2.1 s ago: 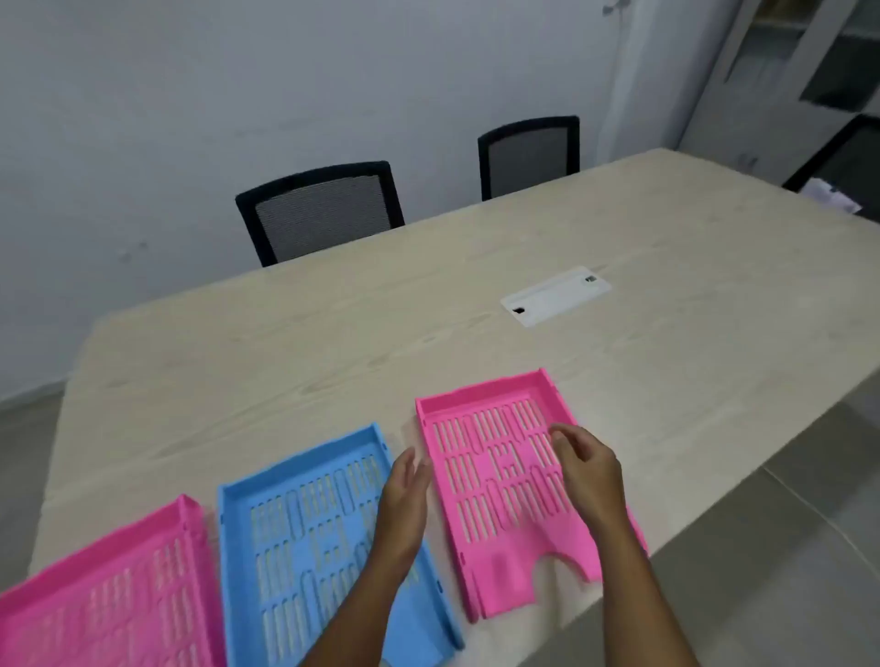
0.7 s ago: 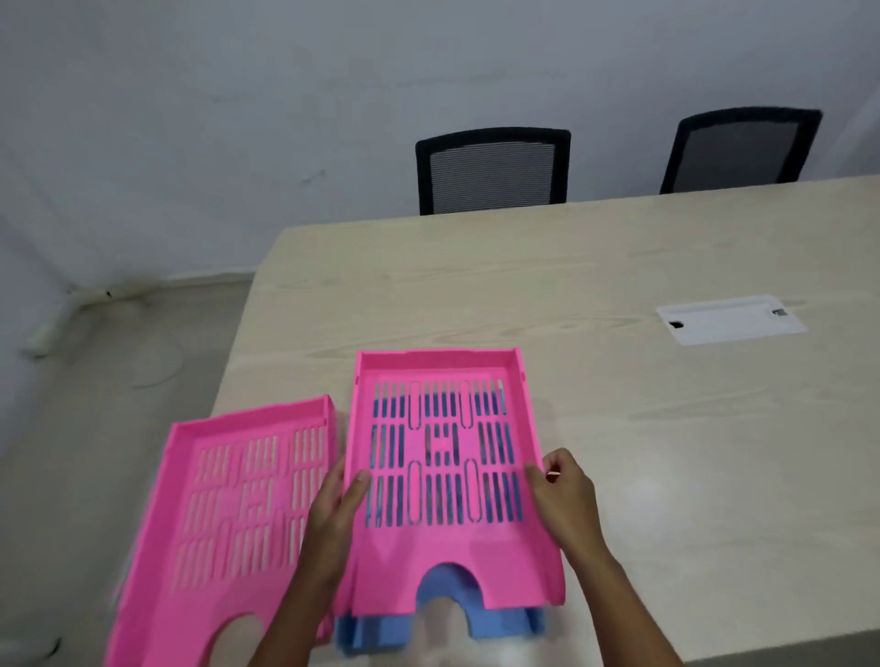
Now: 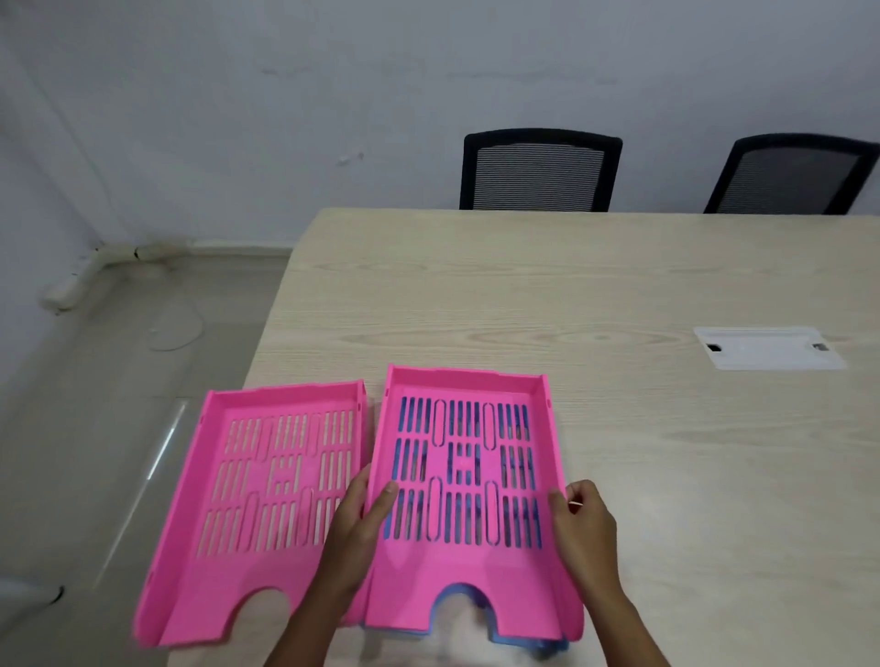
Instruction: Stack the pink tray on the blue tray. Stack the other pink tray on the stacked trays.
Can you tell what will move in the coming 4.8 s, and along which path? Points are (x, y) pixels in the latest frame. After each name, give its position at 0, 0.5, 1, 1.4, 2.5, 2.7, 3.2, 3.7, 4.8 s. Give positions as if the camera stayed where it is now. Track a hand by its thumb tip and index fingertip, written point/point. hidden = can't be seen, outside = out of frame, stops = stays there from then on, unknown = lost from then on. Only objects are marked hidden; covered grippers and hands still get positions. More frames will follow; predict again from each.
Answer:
pink plastic letter tray: (465, 491) (470, 496) (483, 471) (478, 463) stops
pink plastic letter tray: (276, 501) (276, 501) (276, 501) (276, 501) (237, 493) (254, 452) (470, 443) (483, 446) (480, 446)
left hand: (399, 475)/(375, 449) (410, 487)/(387, 451) (438, 490)/(389, 452) (392, 475)/(365, 441) (128, 559)/(130, 514) (140, 522)/(143, 488) (395, 474)/(376, 457) (411, 469)/(389, 454) (390, 450)/(403, 430)
right hand: (556, 495)/(563, 513) (563, 500)/(569, 519) (568, 458)/(552, 456) (553, 446)/(563, 423) (322, 482)/(318, 456) (347, 448)/(354, 407) (575, 444)/(563, 421) (580, 450)/(568, 422) (579, 458)/(568, 425)

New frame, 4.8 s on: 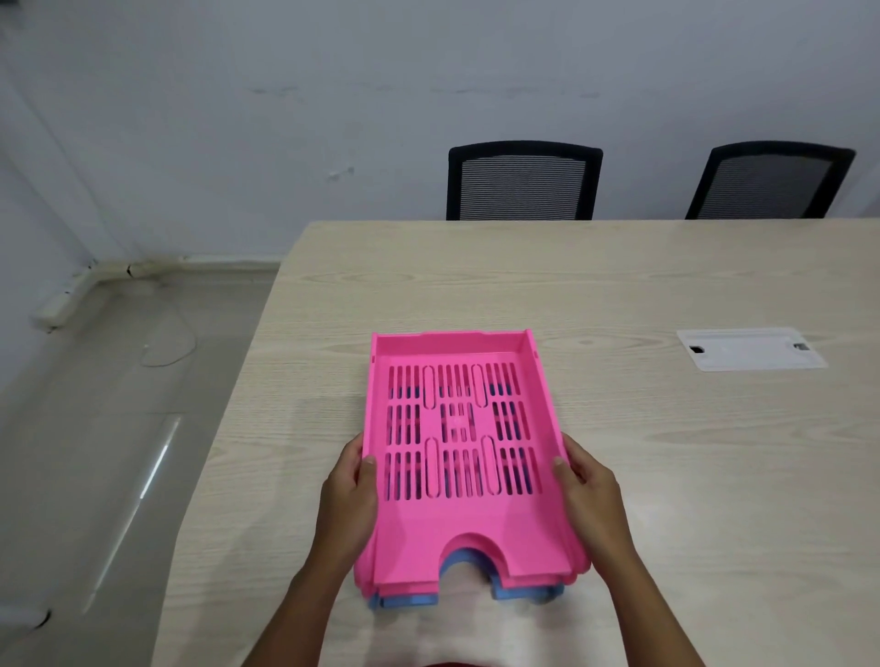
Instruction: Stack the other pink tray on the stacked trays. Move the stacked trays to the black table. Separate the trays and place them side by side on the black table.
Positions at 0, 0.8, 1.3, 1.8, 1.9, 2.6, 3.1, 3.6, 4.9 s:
pink plastic letter tray: (462, 468) (460, 462) (429, 483) (142, 581) (26, 647) outside outside outside outside
blue plastic letter tray: (459, 483) (461, 479) (432, 499) (160, 588) (53, 649) outside outside outside outside
pink plastic letter tray: (461, 450) (460, 452) (426, 474) (121, 580) outside outside outside outside outside
left hand: (370, 456)/(384, 436) (374, 470)/(399, 478) (338, 517)/(358, 510) outside outside unknown
right hand: (557, 459)/(547, 427) (554, 454)/(520, 468) (518, 461)/(487, 479) (209, 532)/(211, 555) (71, 602)/(105, 609) outside outside outside outside

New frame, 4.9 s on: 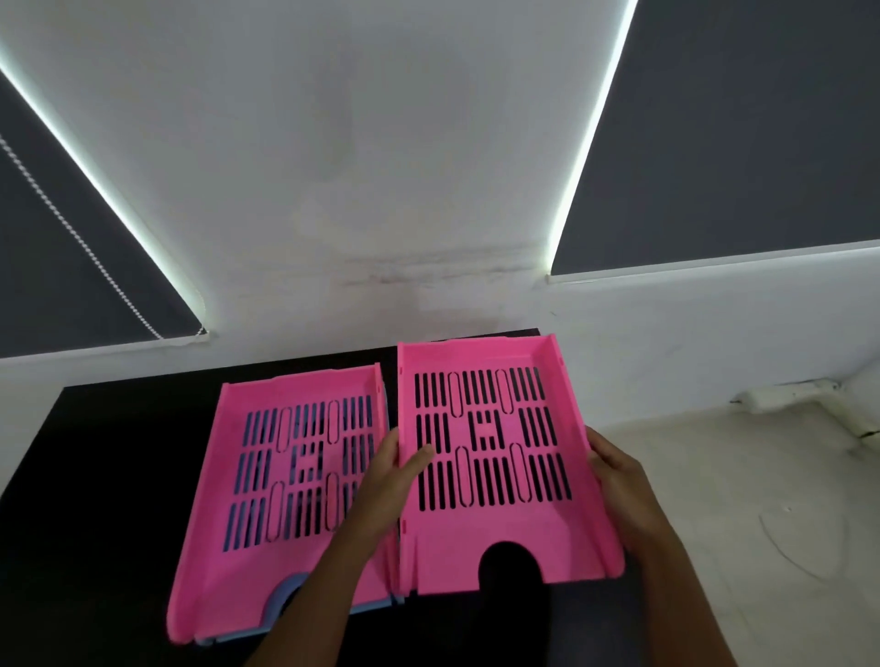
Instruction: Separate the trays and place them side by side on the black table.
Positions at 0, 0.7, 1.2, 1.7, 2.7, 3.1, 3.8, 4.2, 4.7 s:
pink plastic letter tray: (300, 490) (300, 490) (300, 490) (300, 490) (296, 484) (187, 487) (111, 547) (128, 545) (131, 541)
pink plastic letter tray: (491, 457) (503, 479) stops
left hand: (434, 435)/(406, 411) (459, 466)/(429, 450) (461, 469)/(427, 452) (389, 465)/(380, 442) (188, 515)/(203, 491) (45, 529)/(64, 509) outside outside (100, 549)/(72, 521)
right hand: (581, 448)/(563, 425) (583, 458)/(563, 451) (597, 472)/(571, 463) (570, 457)/(561, 442) (359, 477)/(355, 463) (226, 483)/(223, 461) (146, 549)/(144, 507) (154, 554)/(156, 516) (258, 504)/(277, 469)

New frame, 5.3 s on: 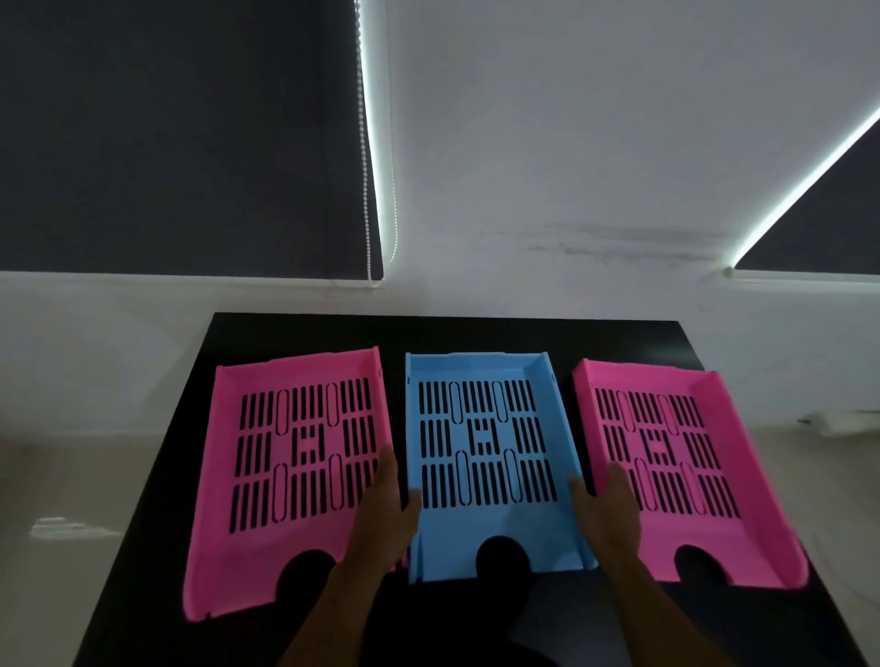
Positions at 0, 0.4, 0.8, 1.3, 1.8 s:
pink plastic letter tray: (305, 469) (321, 460) stops
blue plastic letter tray: (487, 459) (487, 459) (487, 459) (489, 459) (490, 442)
pink plastic letter tray: (668, 468) (654, 466) (641, 455) (639, 446) (639, 446)
left hand: (420, 489)/(385, 440) (415, 488)/(395, 445) (414, 486)/(395, 446) (415, 486)/(395, 445) (416, 468)/(397, 431)
right hand: (567, 481)/(596, 469) (571, 486)/(595, 452) (574, 489)/(576, 460) (575, 486)/(574, 480) (573, 467)/(573, 459)

